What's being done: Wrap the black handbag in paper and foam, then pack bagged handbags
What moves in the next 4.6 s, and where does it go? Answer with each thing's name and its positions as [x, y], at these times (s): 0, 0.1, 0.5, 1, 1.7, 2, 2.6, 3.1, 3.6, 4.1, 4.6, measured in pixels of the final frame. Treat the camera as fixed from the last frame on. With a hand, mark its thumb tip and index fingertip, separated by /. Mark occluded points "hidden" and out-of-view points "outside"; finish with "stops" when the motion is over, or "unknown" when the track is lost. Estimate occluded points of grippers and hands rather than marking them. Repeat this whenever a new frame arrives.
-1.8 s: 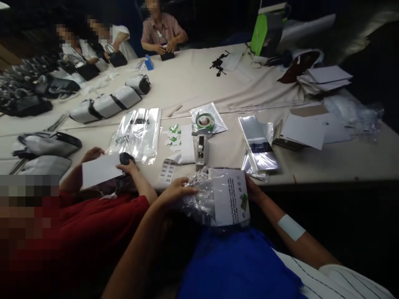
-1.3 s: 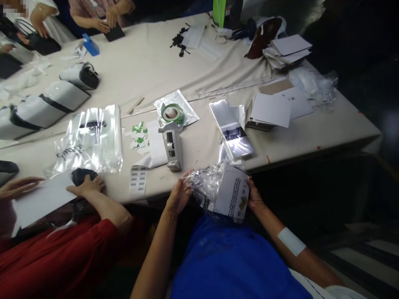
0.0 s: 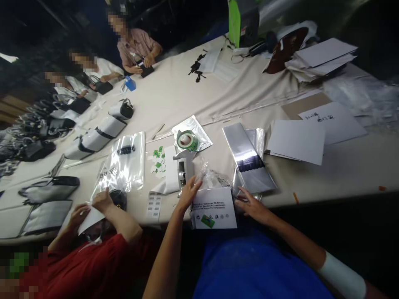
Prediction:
black handbag in clear printed plastic bag: [213, 202] [212, 204] [209, 203] [208, 194] [215, 179] [212, 181] [214, 184] [215, 183] [217, 186] stops
left hand: [199, 182]/[197, 178] [200, 188]/[197, 182] [185, 180]/[191, 181] [189, 177]/[186, 171] [192, 163]/[195, 160] [189, 164]/[190, 161] [199, 165]/[201, 158] [210, 169]/[211, 164] [207, 168]/[211, 166] [207, 171]/[203, 164] [208, 172]/[202, 162]
right hand: [237, 201]/[238, 189] [231, 203]/[236, 189] [213, 189]/[218, 188] [205, 168]/[211, 157] [208, 142]/[213, 149] [201, 161]/[201, 161] [203, 169]/[200, 168] [218, 155]/[213, 157] [213, 166]/[213, 167] [212, 169]/[212, 166] [211, 170]/[212, 171]

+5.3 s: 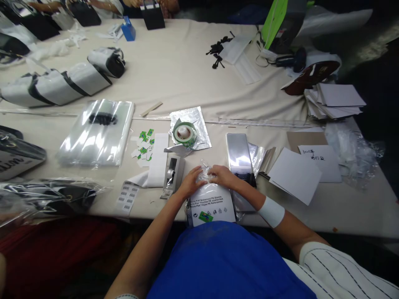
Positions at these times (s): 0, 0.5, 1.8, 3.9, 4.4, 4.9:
black handbag in clear printed plastic bag: [211, 202] [211, 203] [212, 203] [114, 215] [197, 201] [203, 204]
left hand: [205, 182]/[203, 171] [202, 176]/[203, 175] [204, 178]/[208, 173] outside [189, 181]/[188, 170] [175, 171]/[182, 169]

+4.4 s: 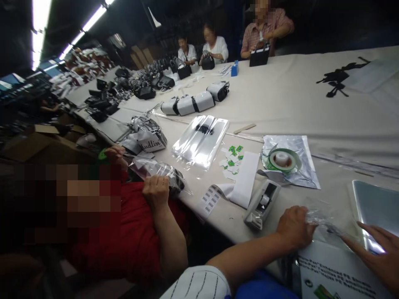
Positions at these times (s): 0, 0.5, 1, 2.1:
black handbag in clear printed plastic bag: [334, 264] [347, 276] [389, 296] outside
left hand: [318, 226]/[308, 209] [297, 204]/[300, 204] [306, 202]/[312, 207] [333, 236]/[318, 230]

